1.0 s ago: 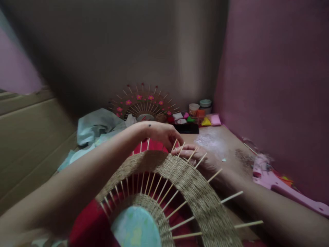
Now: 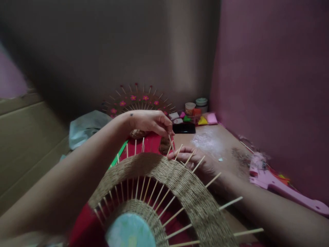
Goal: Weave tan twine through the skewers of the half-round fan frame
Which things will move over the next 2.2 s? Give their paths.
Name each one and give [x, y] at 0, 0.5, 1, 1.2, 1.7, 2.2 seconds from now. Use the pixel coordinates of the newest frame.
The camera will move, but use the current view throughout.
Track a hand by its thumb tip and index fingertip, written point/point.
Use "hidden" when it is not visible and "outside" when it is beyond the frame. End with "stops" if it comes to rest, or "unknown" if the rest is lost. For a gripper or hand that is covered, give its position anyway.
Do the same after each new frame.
half-round woven skewer fan frame: [156, 200] [156, 201] [155, 202] [155, 201] [157, 201] [165, 197]
small bundle of tan twine with loose strand: [166, 144] [162, 145] [158, 142] [154, 141] [152, 137] [170, 129]
left hand: [168, 139]/[171, 139] [166, 142]/[166, 141] [160, 140]/[163, 139] [159, 139]/[164, 137] [158, 133]/[160, 128] [172, 131]/[174, 129]
right hand: [176, 155]/[174, 156] [178, 156]/[177, 157] [179, 156]/[181, 156] [179, 156]/[180, 155] [178, 155]/[181, 156] [181, 142]/[176, 141]

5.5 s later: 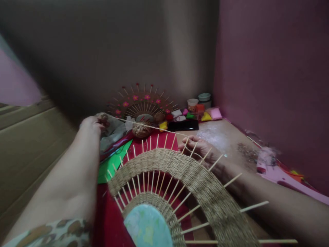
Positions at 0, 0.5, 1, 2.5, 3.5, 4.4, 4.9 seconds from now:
small bundle of tan twine with loose strand: hidden hidden [94, 98] [165, 141] stops
right hand: [185, 141]/[186, 141] [184, 142]/[185, 141] [186, 140]/[186, 139] [182, 141]/[180, 142] [183, 145]/[180, 140] [190, 149]/[191, 146] [191, 149]/[191, 146]

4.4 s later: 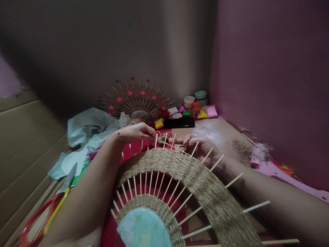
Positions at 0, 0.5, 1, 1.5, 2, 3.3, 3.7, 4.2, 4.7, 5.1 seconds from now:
half-round woven skewer fan frame: [166, 195] [164, 197] [164, 199] [165, 193] [155, 138] [165, 139] [166, 139] [166, 138] [164, 138] [162, 137]
small bundle of tan twine with loose strand: [163, 139] [163, 140] [165, 141] [165, 141] hidden [105, 139] [101, 140] [107, 133] [107, 141] [105, 143]
left hand: [154, 141]/[156, 144] [147, 149]/[150, 153] [145, 149]/[146, 154] [148, 145]/[144, 149] [123, 120]/[125, 122] [106, 140]/[111, 138] [101, 137]/[108, 140] [108, 136]/[114, 129] [109, 142]/[110, 143] [116, 150]/[117, 148]
right hand: [188, 147]/[189, 144] [189, 146]/[189, 143] [187, 147]/[189, 144] [185, 147]/[180, 138] [183, 195]/[167, 168] [185, 143]/[181, 140] [185, 142]/[181, 139] [184, 141]/[181, 138] [183, 143]/[180, 140] [184, 143]/[182, 139]

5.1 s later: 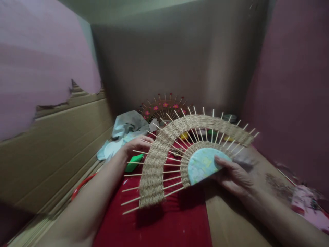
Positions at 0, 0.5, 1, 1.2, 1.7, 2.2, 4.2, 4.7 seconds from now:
half-round woven skewer fan frame: [193, 147] [196, 142] [200, 140] [200, 140] [199, 140] [199, 139] [200, 138] [201, 152]
left hand: [153, 147]/[154, 145] [146, 141]/[150, 142] [144, 138]/[149, 139] [146, 139]/[151, 137] [150, 142]/[149, 142] [151, 145]/[152, 146] [160, 156]/[165, 148] [167, 169]/[172, 162]
right hand: [214, 158]/[212, 153] [217, 155]/[215, 150] [217, 154]/[217, 150] [217, 154]/[216, 149] [219, 154]/[216, 147] [219, 153]/[216, 145] [225, 150]/[225, 139] [188, 168]/[187, 159]

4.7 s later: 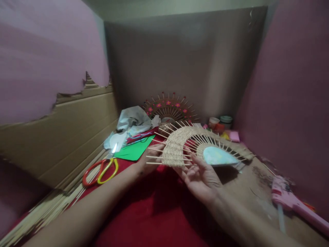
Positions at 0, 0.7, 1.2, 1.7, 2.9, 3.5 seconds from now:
half-round woven skewer fan frame: [200, 143] [192, 143] [197, 143] [199, 141] [196, 141] [194, 149]
small bundle of tan twine with loose strand: hidden [157, 162] [158, 171] [153, 170] [157, 169] hidden
left hand: [170, 156]/[175, 151] [157, 173]/[166, 171] [152, 164]/[158, 165] [151, 163]/[153, 162] [159, 165]/[162, 169] [162, 170]/[164, 177]
right hand: [190, 154]/[188, 148] [181, 160]/[180, 144] [183, 160]/[182, 144] [178, 158]/[177, 143] [179, 155]/[178, 141] [173, 157]/[171, 157]

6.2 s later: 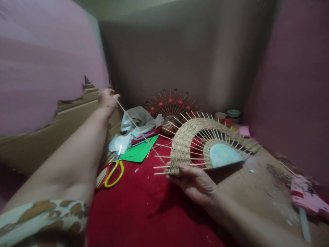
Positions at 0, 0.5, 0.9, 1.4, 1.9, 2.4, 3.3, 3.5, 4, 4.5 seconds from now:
half-round woven skewer fan frame: [206, 144] [203, 142] [202, 143] [202, 148] [202, 148] [203, 150] stops
small bundle of tan twine with loose strand: [110, 93] [149, 136] [140, 139] [140, 140] [142, 138] [159, 148] [143, 139] [144, 138] [159, 147] [140, 139]
left hand: [122, 95]/[117, 91] [151, 141]/[160, 138] [157, 164]/[158, 169] [161, 166]/[160, 173] [152, 164]/[148, 168] [159, 149]/[157, 150] [153, 160]/[148, 165] [158, 152]/[156, 155] [159, 146]/[157, 147] [165, 147]/[164, 150]
right hand: [180, 167]/[179, 163] [181, 166]/[178, 162] [182, 167]/[177, 162] [181, 165]/[178, 164] [180, 166]/[176, 163] [179, 171]/[174, 165] [178, 174]/[175, 170] [178, 174]/[174, 170] [177, 175]/[175, 172] [178, 177]/[172, 170]

